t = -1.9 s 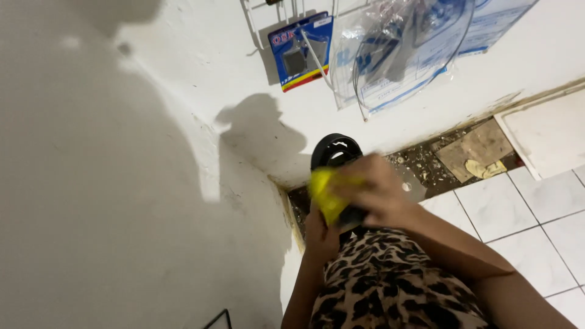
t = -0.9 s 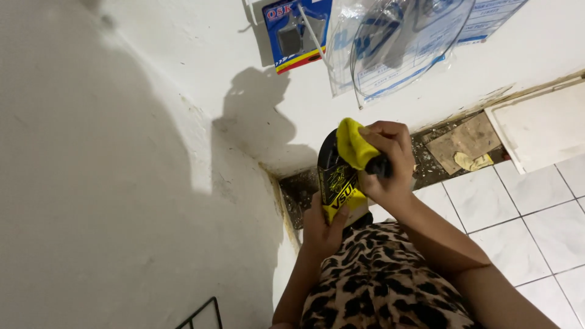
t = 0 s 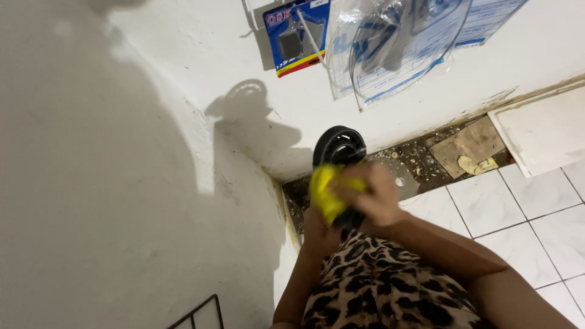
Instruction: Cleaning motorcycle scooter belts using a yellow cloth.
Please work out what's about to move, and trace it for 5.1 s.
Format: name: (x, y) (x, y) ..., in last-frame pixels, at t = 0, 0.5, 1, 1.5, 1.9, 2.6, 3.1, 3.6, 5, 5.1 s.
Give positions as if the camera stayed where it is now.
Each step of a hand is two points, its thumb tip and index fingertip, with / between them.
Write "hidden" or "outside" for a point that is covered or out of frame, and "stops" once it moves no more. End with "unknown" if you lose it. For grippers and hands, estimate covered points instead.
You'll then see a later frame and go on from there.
black scooter belt in yellow and black VSUPER sleeve: (340, 175) (342, 178) (350, 184) (343, 182) (340, 177) (341, 181) (330, 179) (328, 169) (313, 171) (323, 176)
yellow cloth with black edging: (333, 193) (331, 193) (364, 145) (349, 171) (339, 185) (367, 147) (363, 163) (371, 158) (381, 142) (382, 137)
left hand: (348, 211)/(338, 197) (348, 219)/(340, 205) (352, 210)/(345, 202) (345, 210)/(337, 195) (343, 209)/(335, 201) (348, 207)/(336, 191) (325, 204)/(323, 178) (325, 194)/(323, 169) (304, 191)/(320, 172) (309, 195)/(323, 180)
right hand: (336, 210)/(337, 182) (337, 200)/(335, 183) (363, 174)/(363, 142) (362, 197)/(356, 162) (350, 207)/(343, 175) (365, 169)/(371, 136) (370, 189)/(369, 150) (375, 174)/(371, 145) (377, 149)/(375, 132) (374, 141)/(372, 119)

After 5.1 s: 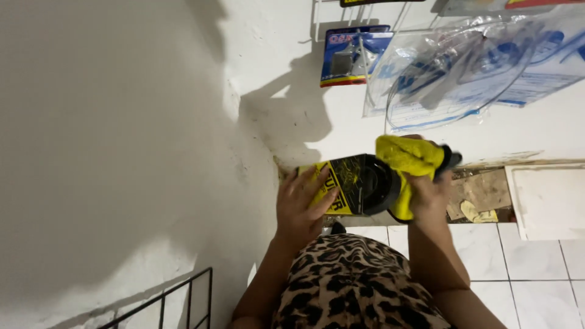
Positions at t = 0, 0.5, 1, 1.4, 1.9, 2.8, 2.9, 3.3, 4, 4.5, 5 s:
black scooter belt in yellow and black VSUPER sleeve: (342, 186) (334, 205) (320, 191) (336, 196) (332, 187) (345, 202) (349, 203) (340, 188) (306, 177) (297, 183) (292, 180)
yellow cloth with black edging: (410, 165) (374, 198) (333, 210) (348, 179) (340, 187) (341, 197) (347, 187) (343, 197) (328, 212) (320, 228) (342, 196)
left hand: (322, 199)/(341, 189) (316, 207)/(331, 203) (297, 197)/(330, 194) (309, 204)/(335, 205) (303, 200)/(330, 197) (317, 210)/(327, 196) (327, 214)/(339, 194) (300, 201)/(325, 195) (283, 188)/(310, 180) (272, 191)/(295, 173) (269, 191)/(295, 166)
right hand: (402, 167)/(407, 145) (369, 201)/(375, 184) (337, 228)/(332, 200) (346, 200)/(344, 171) (327, 201)/(335, 185) (338, 221)/(334, 201) (335, 206)/(341, 196) (341, 217)/(338, 199) (329, 222)/(324, 208) (322, 242)/(314, 226) (336, 211)/(335, 198)

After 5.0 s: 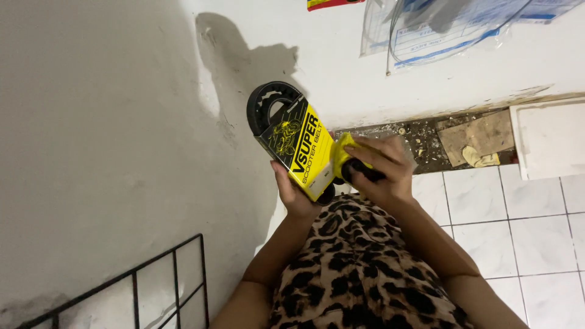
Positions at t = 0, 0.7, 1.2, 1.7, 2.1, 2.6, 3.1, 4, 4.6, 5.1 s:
black scooter belt in yellow and black VSUPER sleeve: (294, 143) (290, 145) (291, 149) (297, 148) (311, 148) (340, 154) (326, 150) (324, 148) (329, 149) (332, 155)
yellow cloth with black edging: (350, 158) (349, 160) (343, 176) (340, 167) (383, 152) (399, 135) (392, 153) (434, 139) (397, 148) (392, 167)
left hand: (269, 157)/(296, 128) (265, 160)/(293, 129) (264, 170)/(294, 143) (267, 167)/(297, 143) (279, 163)/(304, 140) (307, 147)/(342, 139) (293, 140)/(329, 129) (291, 144)/(329, 133) (292, 145)/(330, 138) (295, 153)/(315, 145)
right hand: (344, 174)/(342, 160) (344, 180)/(342, 166) (334, 195)/(342, 164) (324, 197)/(350, 150) (391, 132)/(385, 127) (408, 125)/(404, 132) (429, 126)/(400, 126) (412, 134)/(417, 128) (428, 129)/(407, 127) (412, 146)/(406, 131)

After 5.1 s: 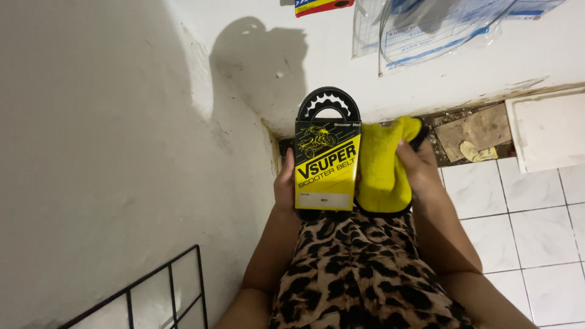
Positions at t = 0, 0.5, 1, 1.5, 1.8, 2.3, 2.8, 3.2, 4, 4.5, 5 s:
black scooter belt in yellow and black VSUPER sleeve: (327, 156) (333, 160) (329, 158) (334, 161) (332, 160) (340, 160) (342, 155) (341, 152) (345, 159) (343, 156) (337, 157)
yellow cloth with black edging: (387, 166) (381, 165) (374, 158) (378, 165) (376, 167) (364, 150) (344, 165) (329, 166) (354, 162) (349, 161) (348, 179)
left hand: (289, 156)/(310, 147) (306, 153)/(336, 147) (297, 148)/(327, 143) (294, 156)/(316, 150) (293, 157)/(317, 153) (317, 166)/(333, 150) (313, 165)/(326, 147) (308, 171)/(327, 162) (312, 156)/(342, 156) (309, 157)/(340, 156) (307, 161)/(337, 159)
right hand: (405, 144)/(399, 130) (384, 147)/(389, 132) (394, 154)/(355, 154) (389, 150)/(362, 133) (376, 164)/(358, 152) (354, 154)/(374, 114) (340, 176)/(347, 148) (326, 170)/(329, 151) (409, 175)/(391, 171) (372, 167)/(356, 142) (453, 115)/(382, 92)

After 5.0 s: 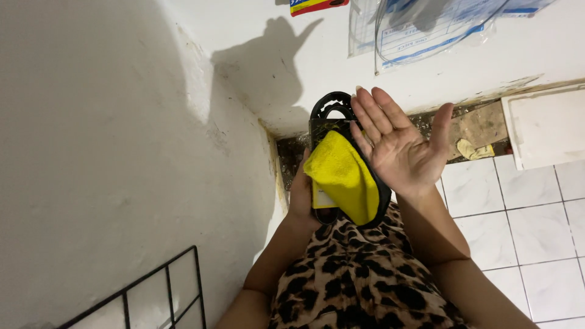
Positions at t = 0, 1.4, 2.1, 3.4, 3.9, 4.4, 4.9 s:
black scooter belt in yellow and black VSUPER sleeve: (335, 155) (339, 152) (326, 154) (333, 157) (330, 156) (322, 157) (311, 150)
yellow cloth with black edging: (346, 177) (318, 166) (340, 147) (341, 141) (357, 131) (356, 132) (326, 156)
left hand: (305, 160)/(334, 157) (303, 166)/(336, 161) (308, 173)/(331, 161) (310, 177)/(333, 162) (298, 172)/(327, 165) (289, 167)/(328, 156) (282, 170)/(315, 155)
right hand: (449, 110)/(378, 89) (314, 187)/(313, 165) (324, 170)/(338, 129) (335, 175)/(345, 144) (347, 161)/(356, 131) (345, 162)/(348, 133) (329, 182)/(320, 154)

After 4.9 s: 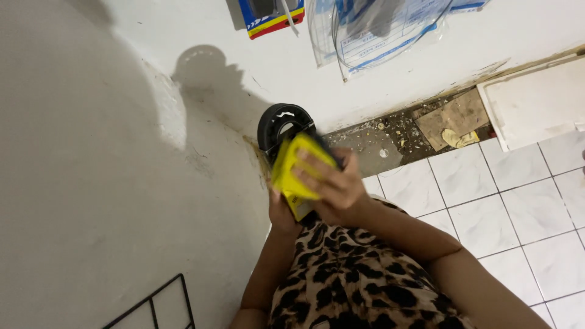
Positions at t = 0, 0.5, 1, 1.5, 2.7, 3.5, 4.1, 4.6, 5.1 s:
black scooter belt in yellow and black VSUPER sleeve: (292, 161) (300, 162) (309, 164) (314, 169) (322, 170) (324, 172) (318, 170) (318, 167) (311, 168)
yellow cloth with black edging: (301, 167) (298, 174) (312, 167) (330, 129) (347, 130) (345, 133) (341, 132) (337, 138) (335, 102)
left hand: (265, 185)/(296, 165) (273, 190)/(301, 170) (282, 190)/(306, 176) (293, 191)/(310, 174) (298, 190)/(314, 171) (305, 192)/(314, 164) (292, 186)/(308, 165) (295, 188)/(305, 168) (282, 185)/(304, 176)
right hand: (307, 193)/(295, 166) (299, 195)/(291, 177) (317, 191)/(310, 168) (327, 158)/(319, 139) (342, 152)/(345, 134) (339, 151)/(343, 128) (349, 154)/(338, 124) (338, 158)/(325, 153) (339, 120)/(333, 92)

